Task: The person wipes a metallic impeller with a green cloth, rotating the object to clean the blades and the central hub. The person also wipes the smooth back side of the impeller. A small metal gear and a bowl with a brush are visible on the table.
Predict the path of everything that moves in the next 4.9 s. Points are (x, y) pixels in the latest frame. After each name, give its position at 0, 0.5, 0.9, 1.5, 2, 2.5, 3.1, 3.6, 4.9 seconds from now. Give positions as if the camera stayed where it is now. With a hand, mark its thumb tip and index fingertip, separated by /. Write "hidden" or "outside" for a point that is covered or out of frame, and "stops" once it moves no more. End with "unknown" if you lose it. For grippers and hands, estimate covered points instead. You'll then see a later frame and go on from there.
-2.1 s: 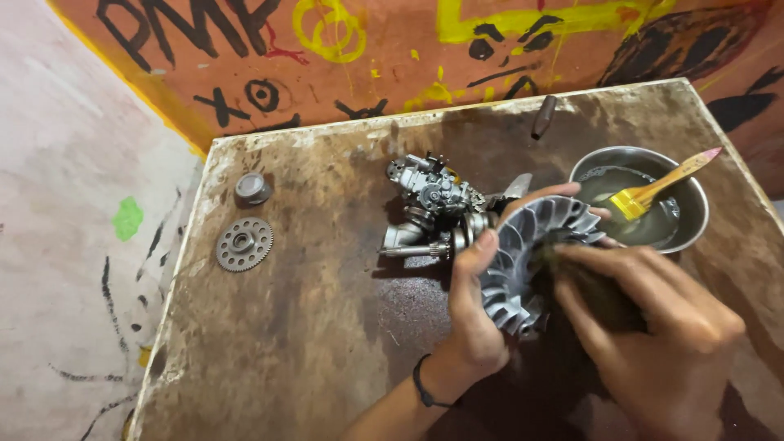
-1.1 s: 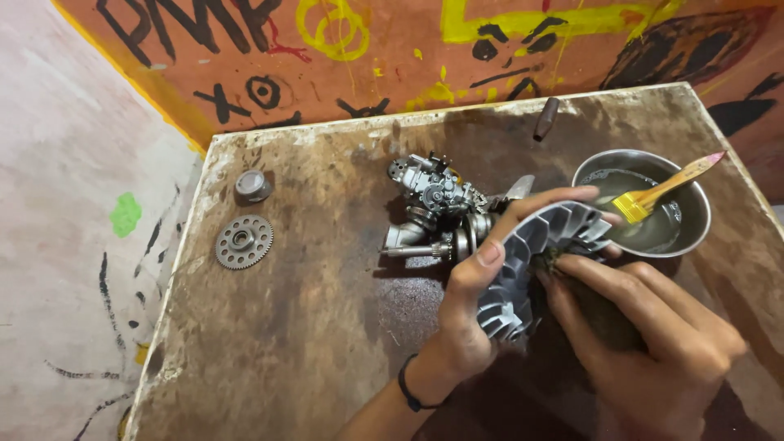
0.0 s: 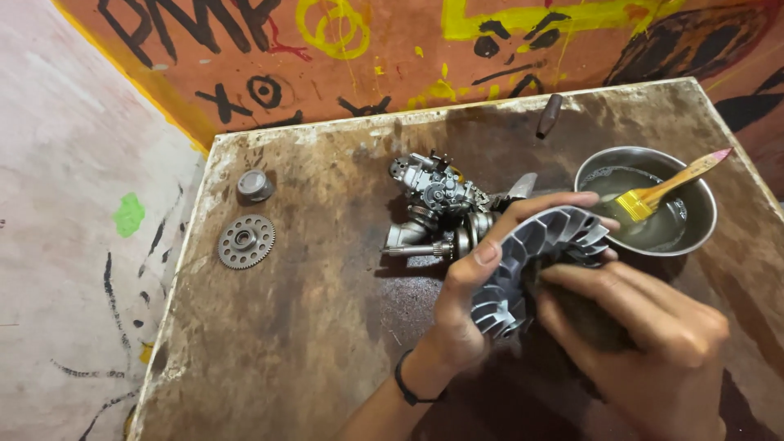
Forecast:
metal finned impeller: (534, 262) (536, 263) (531, 257) (533, 261) (535, 266) (520, 251) (507, 242) (508, 246) (519, 248)
dark green cloth: (586, 314) (593, 313) (565, 314) (569, 319) (570, 332) (546, 321) (534, 318) (542, 322) (568, 310)
left hand: (484, 245)/(574, 214) (496, 239)/(584, 215) (484, 227)/(586, 204) (461, 213)/(586, 203) (460, 205)/(591, 210) (453, 199)/(561, 191) (448, 194)/(538, 180) (439, 200)/(537, 183) (466, 203)/(556, 200)
right hand: (541, 296)/(556, 268) (547, 302)/(554, 272) (529, 298)/(538, 271) (530, 302)/(544, 271) (523, 314)/(530, 285) (511, 302)/(520, 280) (511, 302)/(503, 277) (505, 302)/(504, 277) (525, 294)/(526, 266)

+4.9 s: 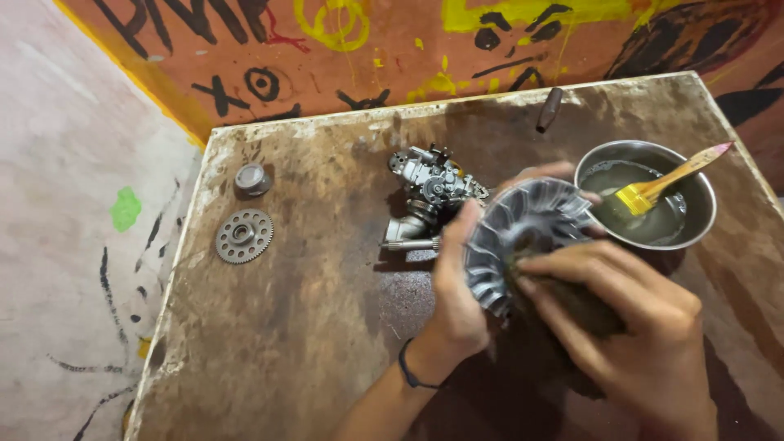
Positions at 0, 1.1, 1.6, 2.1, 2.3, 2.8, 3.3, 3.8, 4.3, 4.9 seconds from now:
metal finned impeller: (527, 243) (500, 235) (476, 226) (503, 234) (463, 221) (453, 222) (445, 230) (445, 233) (441, 237) (445, 231)
dark green cloth: (576, 306) (578, 313) (595, 290) (536, 274) (465, 261) (514, 263) (498, 297) (548, 315) (519, 338) (599, 252)
left hand: (474, 196)/(566, 194) (430, 208)/(491, 136) (414, 216)/(471, 137) (443, 204)/(494, 164) (393, 199)/(447, 154) (364, 206)/(438, 134) (351, 212)/(442, 132) (341, 218)/(436, 150) (338, 220)/(432, 143) (351, 214)/(433, 136)
right hand: (532, 289)/(533, 261) (550, 271)/(578, 271) (666, 234)/(631, 231) (545, 316)/(546, 252) (457, 306)/(438, 262) (515, 287)/(511, 232) (497, 334)/(487, 284) (553, 294)/(567, 265) (488, 332)/(500, 259) (629, 264)/(681, 216)

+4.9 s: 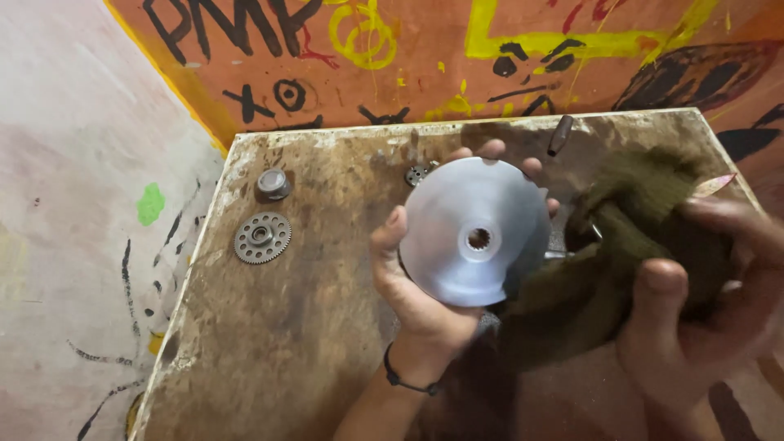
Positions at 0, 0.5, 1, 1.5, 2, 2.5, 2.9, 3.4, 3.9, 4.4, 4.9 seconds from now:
metal finned impeller: (475, 232) (461, 230) (476, 232) (470, 225) (474, 229) (479, 230) (482, 241) (471, 235) (481, 233) (494, 240) (501, 245)
dark green cloth: (612, 257) (515, 267) (554, 280) (490, 305) (491, 313) (542, 295) (519, 317) (517, 292) (525, 289) (481, 311) (479, 308)
left hand: (393, 211)/(467, 148) (383, 213)/(451, 149) (396, 203)/(481, 152) (389, 192)/(459, 152) (399, 192)/(475, 151) (396, 192)/(482, 167) (404, 194)/(497, 172) (386, 198)/(472, 156) (405, 204)/(480, 157) (425, 206)/(504, 166) (441, 214)/(509, 187)
right hand: (639, 268)/(687, 227) (537, 272)/(532, 235) (557, 286)/(550, 270) (496, 330)/(497, 305) (524, 313)/(526, 292) (548, 290)/(538, 265) (544, 323)/(547, 297) (540, 289)/(546, 250) (528, 306)/(521, 263) (495, 350)/(490, 312) (504, 323)/(502, 284)

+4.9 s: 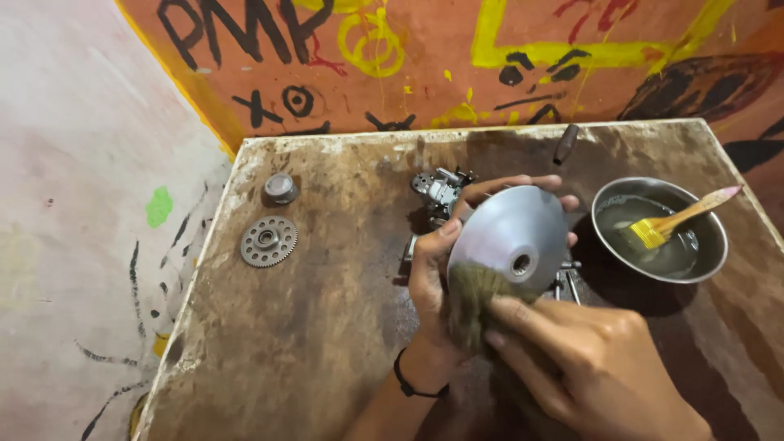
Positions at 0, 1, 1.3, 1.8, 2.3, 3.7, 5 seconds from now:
metal finned impeller: (508, 250) (516, 253) (512, 246) (495, 244) (483, 238) (491, 241) (582, 221)
dark green cloth: (484, 312) (523, 282) (519, 275) (513, 312) (495, 336) (521, 329) (616, 292)
left hand: (448, 218)/(516, 191) (458, 215)/(537, 201) (454, 207)/(530, 189) (421, 210)/(504, 181) (400, 205)/(482, 172) (410, 209)/(492, 182) (477, 212)/(523, 191)
right hand: (509, 328)/(507, 289) (524, 289)/(527, 256) (516, 293)/(516, 257) (520, 334)/(526, 308) (509, 364)/(506, 332) (517, 343)/(515, 327) (648, 274)/(694, 255)

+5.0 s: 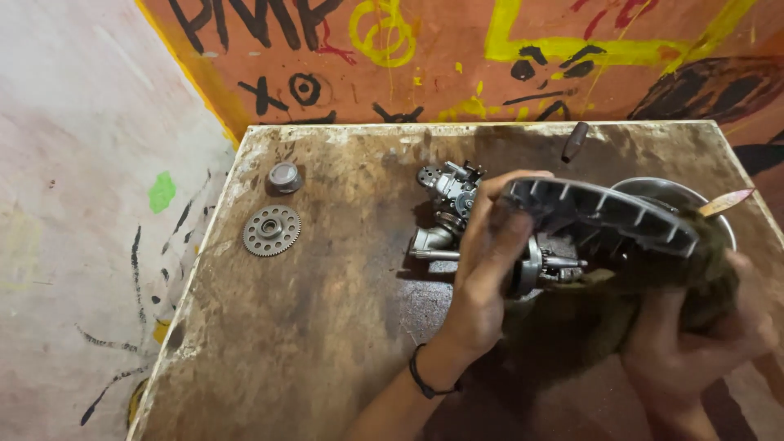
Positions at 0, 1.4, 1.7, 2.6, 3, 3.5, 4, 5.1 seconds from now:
metal finned impeller: (597, 222) (503, 234) (514, 240) (518, 260) (536, 262) (489, 233) (485, 236) (493, 234)
dark green cloth: (625, 294) (511, 270) (529, 300) (574, 251) (590, 281) (519, 286) (506, 322) (495, 316)
left hand: (491, 210)/(536, 190) (456, 197)/(511, 140) (459, 213)/(528, 151) (502, 238)/(560, 170) (524, 251)/(582, 181) (445, 222)/(497, 136) (399, 201)/(476, 144) (409, 204)/(488, 154)
right hand: (659, 277)/(706, 259) (503, 277)/(512, 244) (526, 309)/(531, 271) (562, 273)/(577, 241) (586, 254)/(613, 238) (527, 310)/(533, 268) (517, 368)/(520, 323) (483, 369)/(489, 330)

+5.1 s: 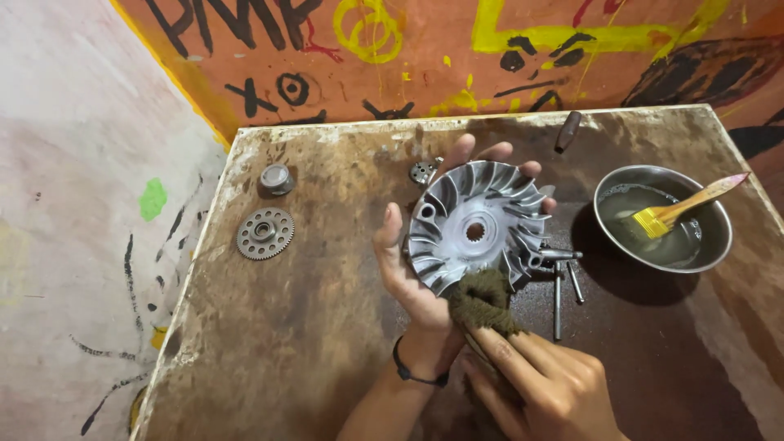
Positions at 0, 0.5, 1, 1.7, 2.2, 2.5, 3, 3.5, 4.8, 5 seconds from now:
metal finned impeller: (477, 230) (487, 236) (504, 236) (518, 242) (511, 234) (522, 246) (512, 242) (469, 227) (492, 247) (499, 248)
dark green cloth: (485, 312) (564, 307) (525, 299) (548, 283) (534, 292) (542, 303) (512, 300) (495, 293) (523, 298) (519, 331)
left hand: (391, 202)/(469, 149) (412, 213)/(499, 155) (458, 242)/(517, 166) (480, 241)/(546, 183) (488, 243)/(531, 171) (493, 268)/(547, 189) (454, 218)/(537, 179) (404, 206)/(468, 145) (411, 247)/(502, 192) (420, 252)/(516, 203)
right hand: (474, 366)/(479, 327) (548, 328)/(562, 294) (504, 306)/(525, 275) (520, 274)/(540, 253) (510, 279)/(532, 260) (523, 283)/(546, 275) (512, 303)/(514, 275) (494, 309)/(502, 268) (513, 294)/(528, 267) (511, 340)/(524, 303)

